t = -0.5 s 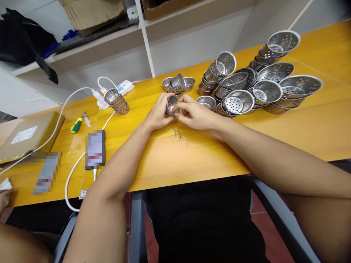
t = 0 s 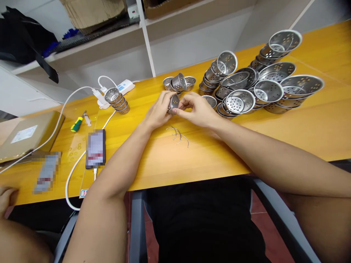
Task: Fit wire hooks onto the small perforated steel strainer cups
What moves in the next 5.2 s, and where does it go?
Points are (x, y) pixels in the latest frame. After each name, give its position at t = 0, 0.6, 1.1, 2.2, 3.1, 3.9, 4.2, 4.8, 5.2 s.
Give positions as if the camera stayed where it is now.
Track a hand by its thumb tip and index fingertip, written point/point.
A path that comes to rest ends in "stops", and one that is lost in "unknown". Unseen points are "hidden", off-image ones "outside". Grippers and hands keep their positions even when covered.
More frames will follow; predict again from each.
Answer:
small perforated steel cup: (173, 104) (164, 101) (150, 101) (151, 103) (151, 103) (151, 103) (151, 103) hidden hidden
small perforated steel cup: (179, 82) (179, 82) (179, 82) (176, 79) (169, 102) (170, 102) (147, 93) (151, 97) (151, 97)
left hand: (174, 113)/(177, 94) (172, 110)/(164, 93) (156, 106)/(146, 94) (168, 105)/(156, 82) (174, 109)/(171, 94) (177, 109)/(173, 92) (159, 97)/(144, 84) (159, 102)/(147, 94) (161, 101)/(146, 92)
right hand: (173, 111)/(179, 109) (171, 122)/(176, 118) (171, 122)/(170, 114) (169, 108)/(169, 98) (169, 112)/(172, 110) (168, 111)/(174, 109) (172, 122)/(174, 117) (173, 115)/(171, 106) (172, 113)/(170, 101)

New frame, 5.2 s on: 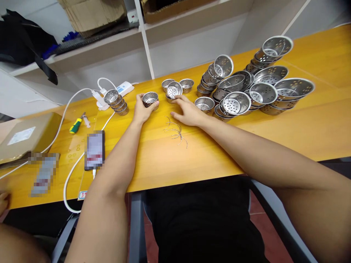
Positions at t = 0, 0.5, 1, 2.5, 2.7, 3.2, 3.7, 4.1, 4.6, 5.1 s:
small perforated steel cup: (174, 91) (172, 97) (167, 98) (167, 100) (167, 102) (167, 101) (139, 90) (145, 92) stops
left hand: (159, 103)/(145, 94) (172, 112)/(161, 89) (174, 110)/(165, 90) (170, 110)/(169, 98) (169, 106)/(168, 98) (172, 106)/(168, 101) (150, 91)/(137, 82) (153, 96)/(141, 89) (155, 99)/(144, 91) (173, 112)/(164, 87)
right hand: (170, 114)/(168, 103) (173, 110)/(172, 105) (174, 109)/(167, 108) (174, 112)/(174, 109) (173, 113)/(175, 110) (172, 112)/(175, 110) (172, 128)/(175, 124) (172, 138)/(172, 134) (170, 124)/(169, 119) (176, 110)/(173, 110)

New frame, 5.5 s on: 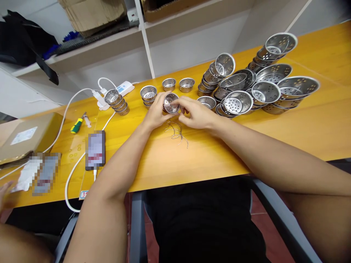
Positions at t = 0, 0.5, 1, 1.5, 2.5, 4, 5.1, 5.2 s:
small perforated steel cup: (171, 104) (171, 104) (171, 102) (164, 93) (148, 90) (126, 89) stops
small perforated steel cup: (206, 103) (206, 103) (206, 103) (206, 103) (206, 103) (206, 103) (169, 105) (170, 103)
left hand: (178, 115)/(172, 93) (177, 115)/(174, 96) (177, 111)/(174, 92) (172, 105)/(157, 80) (157, 95)/(142, 82) (151, 99)/(141, 79) (177, 115)/(169, 90) (176, 113)/(170, 92)
right hand: (178, 116)/(170, 110) (173, 116)/(175, 114) (171, 110)/(177, 108) (176, 103)/(180, 101) (171, 125)/(171, 122) (178, 112)/(179, 104) (180, 112)/(166, 98) (178, 113)/(166, 100)

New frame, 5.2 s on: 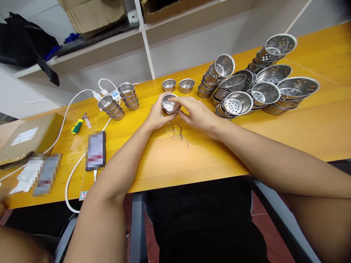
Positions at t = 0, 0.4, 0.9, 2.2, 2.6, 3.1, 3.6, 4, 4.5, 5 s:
small perforated steel cup: (170, 104) (172, 105) (172, 103) (158, 104) (158, 104) (159, 104) hidden hidden hidden (161, 107)
small perforated steel cup: (186, 85) (186, 85) (186, 85) (186, 85) (188, 84) (178, 98) (171, 103) (171, 100) (168, 98) (157, 97)
left hand: (176, 114)/(170, 93) (171, 115)/(173, 96) (175, 113)/(173, 95) (163, 109)/(153, 97) (162, 111)/(154, 98) (164, 111)/(156, 92) (173, 113)/(172, 90) (176, 110)/(173, 89) (175, 107)/(170, 88) (163, 103)/(152, 94)
right hand: (178, 114)/(166, 101) (174, 117)/(170, 115) (172, 112)/(175, 111) (179, 108)/(181, 91) (179, 107)/(185, 89) (177, 107)/(176, 107) (170, 116)/(168, 111) (171, 108)/(171, 109) (173, 102)/(174, 104) (173, 128)/(173, 127)

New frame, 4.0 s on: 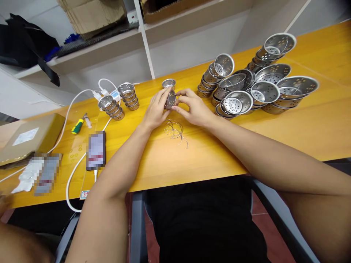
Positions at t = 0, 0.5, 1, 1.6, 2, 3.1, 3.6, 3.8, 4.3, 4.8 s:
small perforated steel cup: (171, 99) (168, 98) (157, 97) (157, 99) (157, 99) (164, 101) stops
small perforated steel cup: (169, 84) (169, 84) (169, 84) (169, 84) (169, 84) (177, 90) (169, 101) (169, 101) (169, 100) (154, 92)
left hand: (176, 110)/(173, 89) (174, 106)/(170, 87) (163, 102)/(152, 94) (162, 104)/(154, 97) (162, 105)/(154, 97) (171, 112)/(158, 88) (176, 113)/(170, 90) (178, 111)/(172, 90) (177, 110)/(171, 88) (160, 96)/(151, 88)
right hand: (171, 108)/(171, 108) (173, 102)/(174, 103) (173, 127)/(173, 127) (172, 122)/(171, 119) (173, 110)/(172, 104) (175, 100)/(174, 100) (170, 113)/(173, 108) (172, 109)/(175, 106) (174, 104)/(178, 103) (177, 127)/(179, 122)

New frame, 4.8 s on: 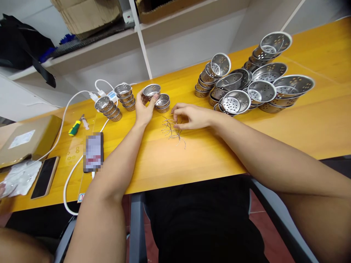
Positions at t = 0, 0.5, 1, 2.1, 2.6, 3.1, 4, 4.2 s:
small perforated steel cup: (151, 93) (161, 96) (160, 97) (161, 96) (159, 95) (149, 93) (144, 91) (144, 91)
few nested perforated steel cups: (219, 65) (219, 65) (219, 65) (219, 65) (219, 65) (219, 65) (211, 60) (173, 84)
left hand: (157, 97)/(148, 89) (165, 102)/(157, 93) (166, 102)/(158, 95) (165, 102)/(161, 97) (164, 107)/(156, 95) (155, 103)/(144, 93) (173, 104)/(161, 83) (176, 109)/(162, 84)
right hand: (174, 128)/(176, 123) (169, 115)/(164, 97) (166, 116)/(162, 97) (166, 114)/(163, 92) (166, 116)/(165, 90) unknown

